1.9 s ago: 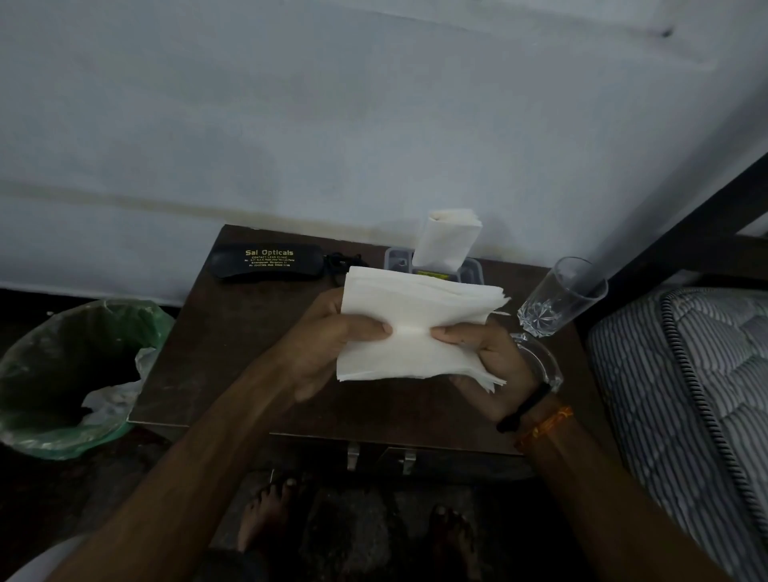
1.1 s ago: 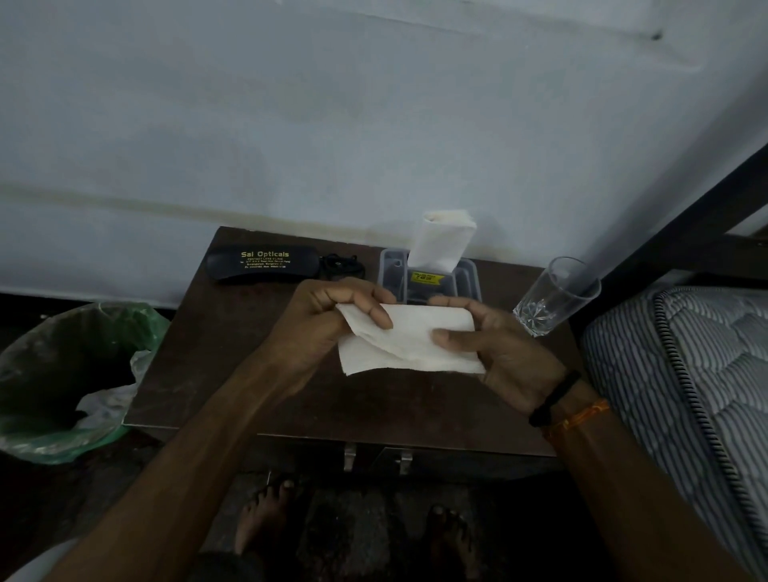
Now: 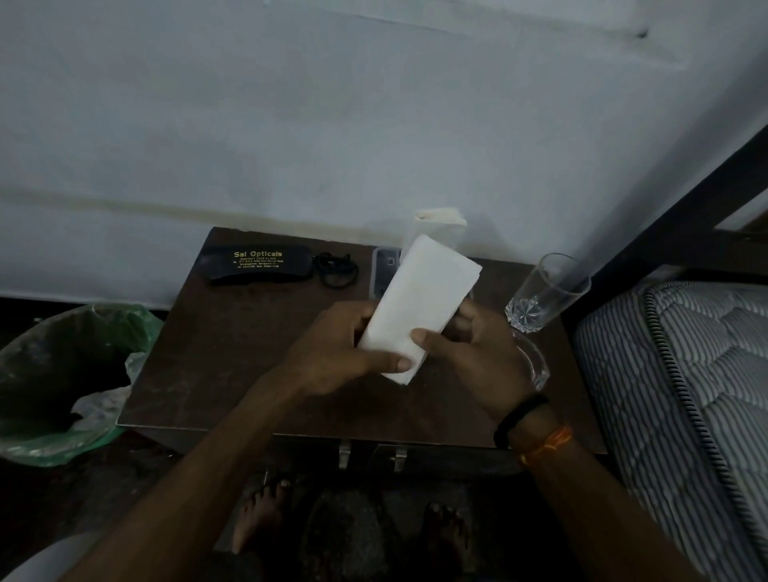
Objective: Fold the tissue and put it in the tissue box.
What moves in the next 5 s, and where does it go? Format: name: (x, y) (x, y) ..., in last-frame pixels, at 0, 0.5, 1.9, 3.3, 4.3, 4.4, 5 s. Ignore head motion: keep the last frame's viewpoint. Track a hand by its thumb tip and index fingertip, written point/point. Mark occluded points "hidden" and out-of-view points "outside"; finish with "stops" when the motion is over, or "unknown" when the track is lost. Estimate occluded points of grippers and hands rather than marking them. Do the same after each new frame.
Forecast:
white tissue stack: (420, 307) (405, 340) (455, 231) (443, 241) (435, 242) (435, 244) (432, 249)
left hand: (410, 362)/(408, 316) (391, 355)/(393, 323) (416, 277)/(421, 267) (404, 288)/(406, 285) (392, 266)/(389, 256) (395, 257)/(383, 254) (402, 263)/(406, 253)
right hand: (417, 334)/(422, 303) (408, 366)/(409, 340) (440, 276)/(452, 263) (435, 276)/(446, 275) (437, 269)/(444, 259) (443, 261)/(448, 254) (443, 254)/(450, 248)

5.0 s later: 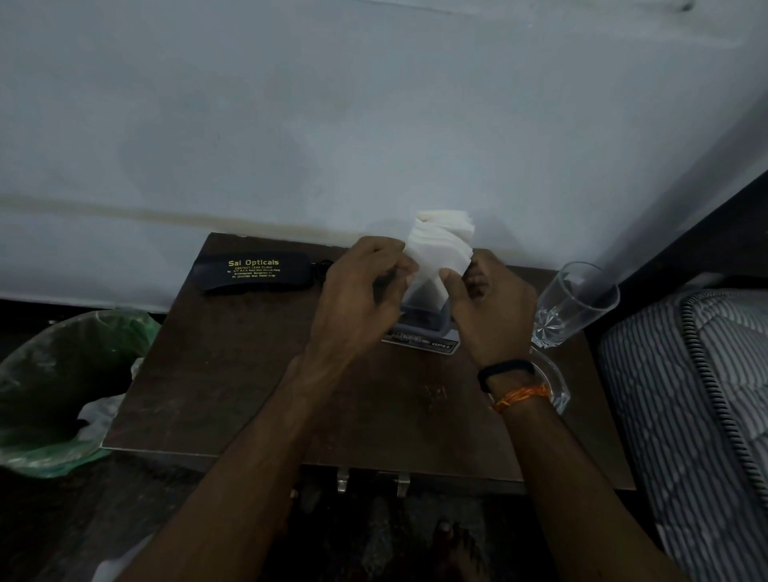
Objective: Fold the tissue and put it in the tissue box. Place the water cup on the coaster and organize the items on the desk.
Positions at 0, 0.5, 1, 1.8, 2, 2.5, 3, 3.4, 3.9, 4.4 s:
clear drinking glass: (574, 304) (574, 304) (574, 304) (574, 304) (574, 304) (572, 308) (573, 347) (564, 367) (561, 368) (554, 365)
round glass coaster: (551, 383) (551, 383) (551, 383) (551, 383) (551, 383) (551, 383) (551, 383) (551, 383) (551, 383) (543, 399)
left hand: (402, 276)/(408, 266) (386, 283)/(384, 277) (383, 313)/(362, 304) (487, 371)/(477, 349) (498, 410)/(496, 355) (468, 420)/(469, 357) (470, 415)/(469, 359) (471, 414)/(468, 358) (466, 415)/(465, 361) (456, 406)/(462, 364)
right hand: (448, 266)/(457, 259) (460, 287)/(468, 271) (451, 325)/(477, 322) (573, 288)/(650, 280) (541, 302)/(643, 280) (539, 305)/(588, 299) (543, 348)/(593, 325) (532, 377)/(581, 347) (523, 383)/(575, 348) (496, 412)/(537, 375)

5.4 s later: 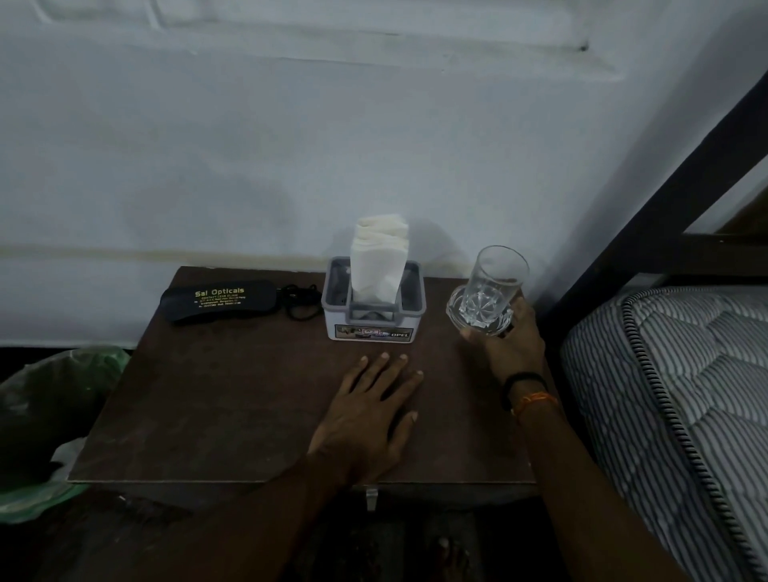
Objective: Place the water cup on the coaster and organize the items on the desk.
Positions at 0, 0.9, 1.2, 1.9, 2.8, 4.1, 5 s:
grey plastic tissue holder: (373, 308) (373, 308) (373, 308) (388, 300) stops
left hand: (413, 409)/(419, 368) (409, 409)/(408, 368) (330, 365)/(318, 345) (363, 355)/(344, 304) (316, 337)/(293, 296) (246, 324)/(225, 283) (242, 329)/(232, 288)
right hand: (460, 332)/(502, 297) (415, 363)/(431, 347) (396, 347)/(424, 323) (404, 339)/(418, 320) (360, 356)/(362, 355) (320, 361)/(319, 362) (318, 362)/(319, 363)

